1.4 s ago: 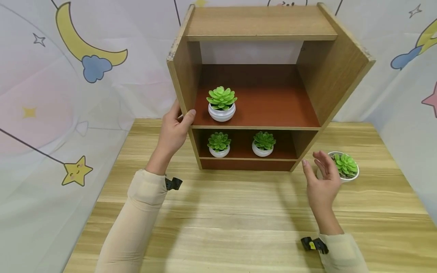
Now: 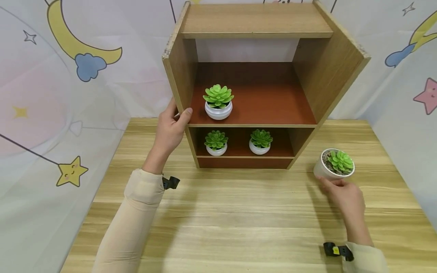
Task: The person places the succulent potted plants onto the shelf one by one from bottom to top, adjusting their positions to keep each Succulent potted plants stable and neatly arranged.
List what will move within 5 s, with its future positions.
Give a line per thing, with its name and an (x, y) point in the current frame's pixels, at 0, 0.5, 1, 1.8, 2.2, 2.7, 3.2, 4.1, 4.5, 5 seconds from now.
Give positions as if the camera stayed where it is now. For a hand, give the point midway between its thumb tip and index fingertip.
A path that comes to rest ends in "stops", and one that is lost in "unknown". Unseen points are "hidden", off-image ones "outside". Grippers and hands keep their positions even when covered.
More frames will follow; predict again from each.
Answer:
succulent in tall white pot with pebbles: (334, 165) (334, 165) (334, 165) (334, 165) (332, 165) (330, 164) (332, 161) (335, 159) (330, 158) (316, 155)
right hand: (318, 182) (337, 170) (332, 163) (326, 163) (325, 164) (323, 162) (323, 159) (325, 157) (321, 157) (309, 154)

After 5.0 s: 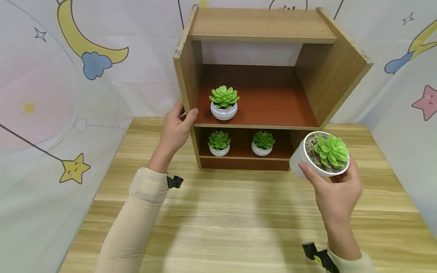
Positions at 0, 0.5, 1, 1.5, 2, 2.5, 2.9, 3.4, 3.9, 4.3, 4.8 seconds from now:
succulent in tall white pot with pebbles: (321, 155) (313, 146) (305, 136) (303, 129) (299, 117) (294, 105) (295, 100) (291, 97) (290, 96) stops
right hand: (311, 156) (303, 146) (296, 136) (295, 128) (291, 116) (285, 103) (285, 98) (282, 95) (280, 94) (279, 92) (278, 91)

